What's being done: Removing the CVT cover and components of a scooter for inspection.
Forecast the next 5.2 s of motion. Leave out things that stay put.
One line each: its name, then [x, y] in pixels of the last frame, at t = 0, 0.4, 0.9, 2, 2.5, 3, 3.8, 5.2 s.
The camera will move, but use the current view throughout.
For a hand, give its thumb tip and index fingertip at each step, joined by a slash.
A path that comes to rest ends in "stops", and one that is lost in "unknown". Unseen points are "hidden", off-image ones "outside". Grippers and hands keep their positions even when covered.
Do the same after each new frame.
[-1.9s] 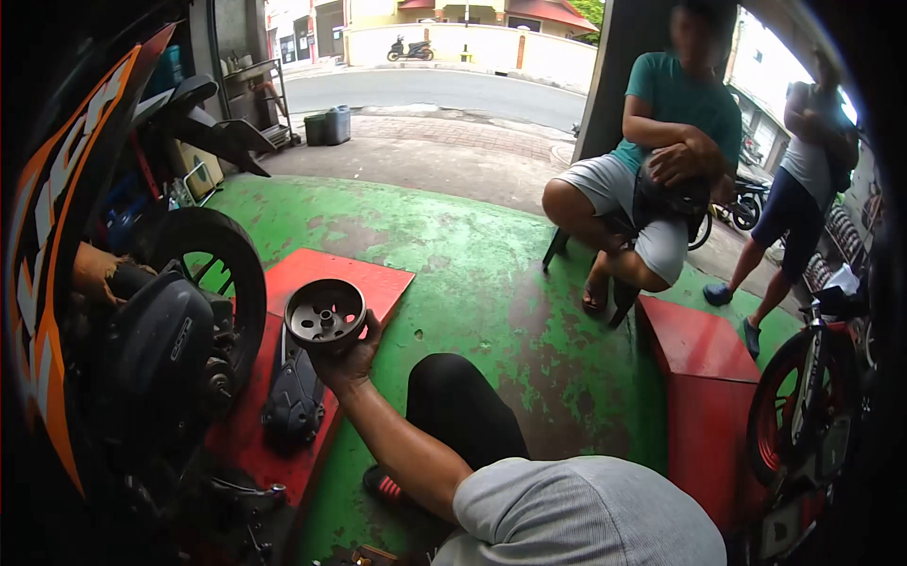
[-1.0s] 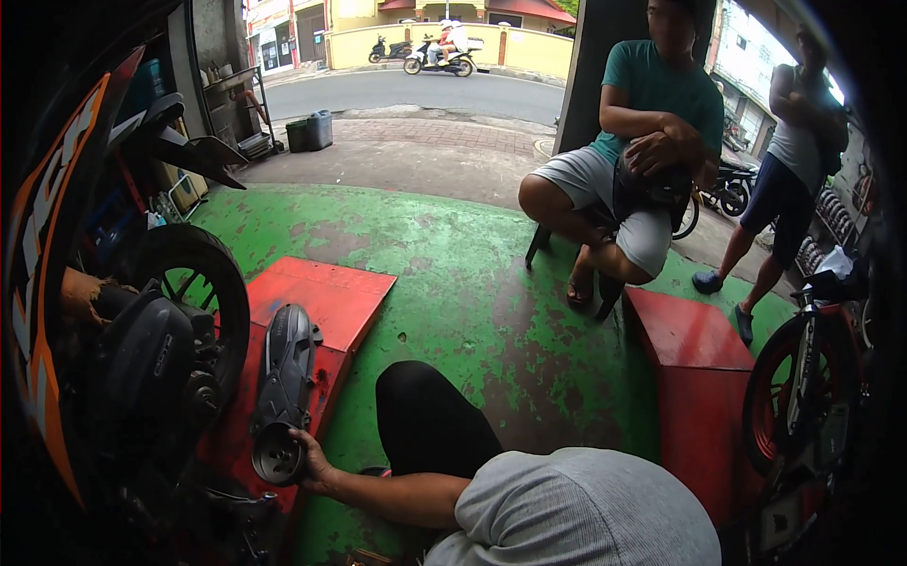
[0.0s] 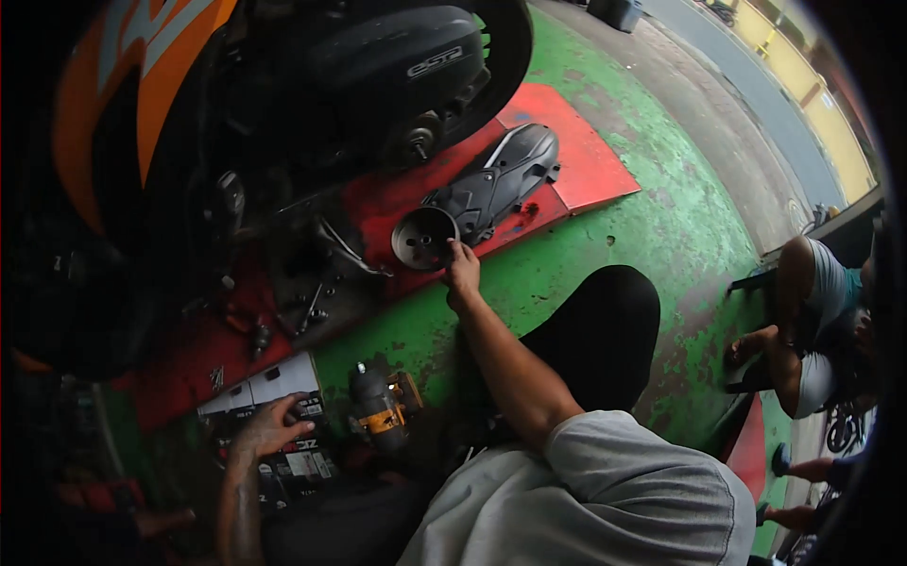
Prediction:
round metal clutch bell: [425, 239] [397, 241] stops
finned silver drive pulley face: hidden [271, 189] [271, 189] [279, 236] [276, 349] [292, 345] [284, 360] [275, 358]
left hand: [311, 429]/[304, 396] [308, 450]/[296, 419] [304, 443]/[293, 414] [289, 446]/[275, 417] [264, 365]/[252, 347] [285, 404]/[274, 379] [255, 414]/[253, 415] [258, 409]/[256, 411]
right hand: [451, 237]/[445, 237] [413, 238]/[412, 250] [377, 264]/[381, 249] [280, 240]/[281, 210] [271, 354]/[271, 337] [303, 290]/[241, 310] [292, 294]/[230, 323] [263, 320]/[257, 334]

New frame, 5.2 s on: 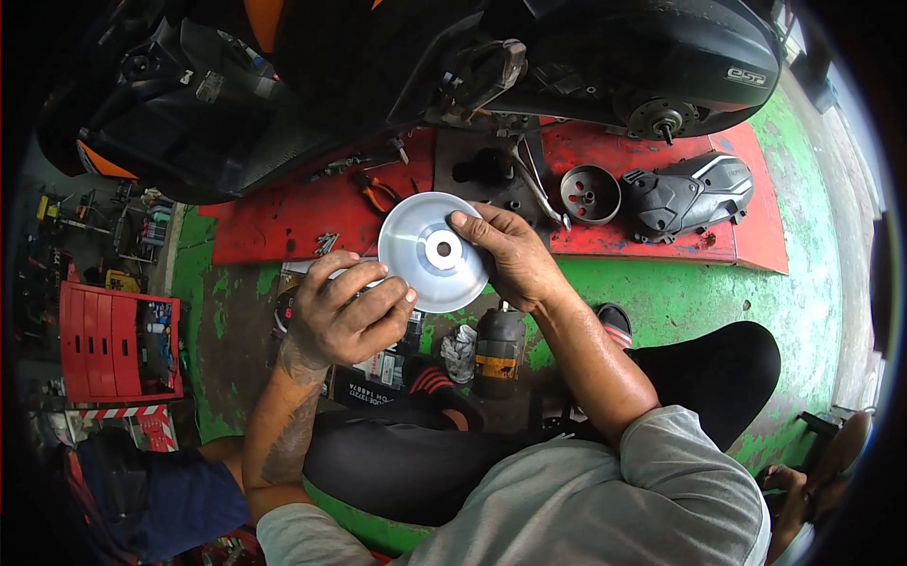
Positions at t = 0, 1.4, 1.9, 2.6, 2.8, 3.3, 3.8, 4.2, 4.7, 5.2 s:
finned silver drive pulley face: [437, 252] [435, 284] [440, 290] [514, 232] [521, 228] [513, 229] [510, 218] [518, 223] stops
clutch and driven pulley assembly: [662, 120] [662, 120] [662, 120] [662, 120] [662, 120] [662, 120] [662, 120] [664, 124] [672, 130] [670, 146]
black toothed drive belt: hidden hidden hidden hidden hidden hidden hidden hidden [561, 107] [566, 127]
bunch of metal sockets and extension bar: [478, 214] [478, 214] [478, 214] [478, 214] [478, 214] [470, 209] [413, 218] stops
left hand: [405, 301]/[405, 303] [389, 289]/[393, 285] [414, 294]/[429, 275] [492, 230]/[495, 229] [504, 227]/[505, 234] [473, 233]/[474, 212] [427, 224]/[419, 203] [456, 126]/[458, 122] [476, 66]/[479, 78] [505, 134]/[500, 131]
right hand: [462, 209]/[439, 219] [454, 237]/[432, 246] [444, 237]/[426, 254] [539, 241]/[537, 229] [565, 236]/[564, 226] [522, 261]/[528, 244] [529, 227]/[536, 209] [672, 118]/[683, 136] [654, 102]/[678, 127] [664, 136]/[684, 161]

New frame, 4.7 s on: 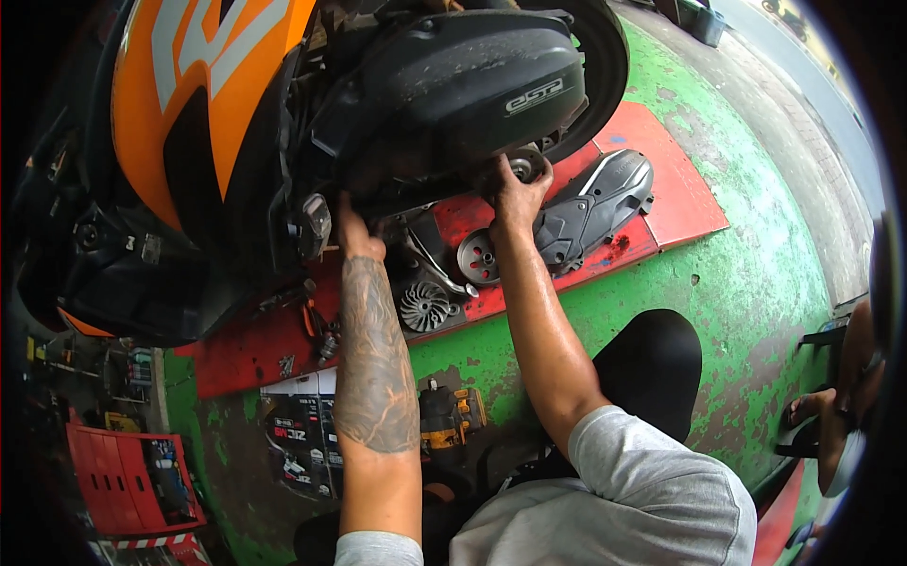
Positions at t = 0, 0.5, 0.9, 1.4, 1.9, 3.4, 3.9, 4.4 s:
clutch and driven pulley assembly: [519, 171] [522, 189] [519, 248] [405, 324] [362, 348] hidden [308, 387] [308, 387]
black toothed drive belt: [418, 195] [422, 215] [438, 238] [337, 290] [243, 406] [287, 366] [282, 378] [310, 346]
left hand: [337, 188]/[350, 192] [370, 245]/[375, 238] [378, 284]/[381, 268] [297, 332]/[291, 325] [211, 429]/[209, 425] [208, 413]/[213, 404] [215, 414]/[223, 380] [236, 330]/[235, 309]
right hand: [494, 152]/[538, 157] [513, 181]/[555, 187] [518, 242]/[550, 227] [422, 347]/[430, 268] [372, 354]/[365, 296] [347, 336]/[319, 343] [343, 349]/[332, 345] [334, 314]/[330, 283]

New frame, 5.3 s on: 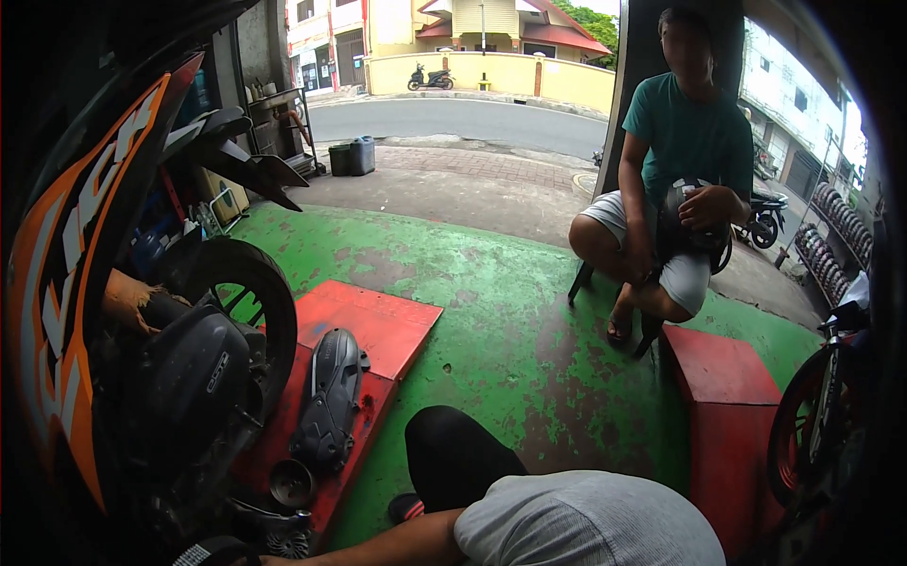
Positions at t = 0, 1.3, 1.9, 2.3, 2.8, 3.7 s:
black toothed drive belt: [220, 552] outside outside outside outside outside
right hand: outside outside outside [235, 533]/[233, 541] [240, 542]/[244, 562] [235, 526]/[227, 528]

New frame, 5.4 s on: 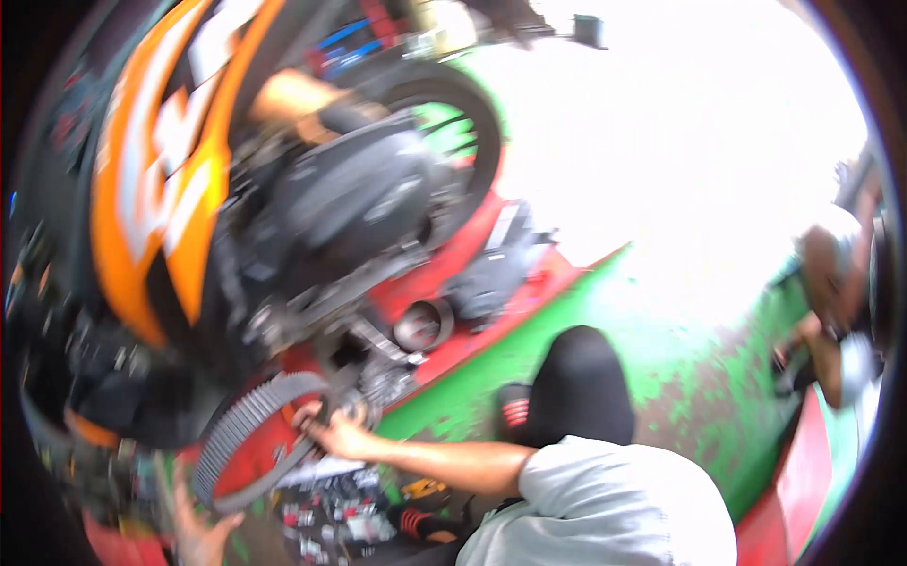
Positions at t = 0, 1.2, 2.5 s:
round metal clutch bell: [422, 325] [471, 279] [426, 315]
black toothed drive belt: [258, 439] [309, 494] [326, 506]
left hand: [236, 514]/[197, 465] [285, 486]/[275, 469] [288, 510]/[286, 501]
right hand: [306, 424]/[303, 420] [492, 287]/[490, 280] [453, 321]/[456, 334]

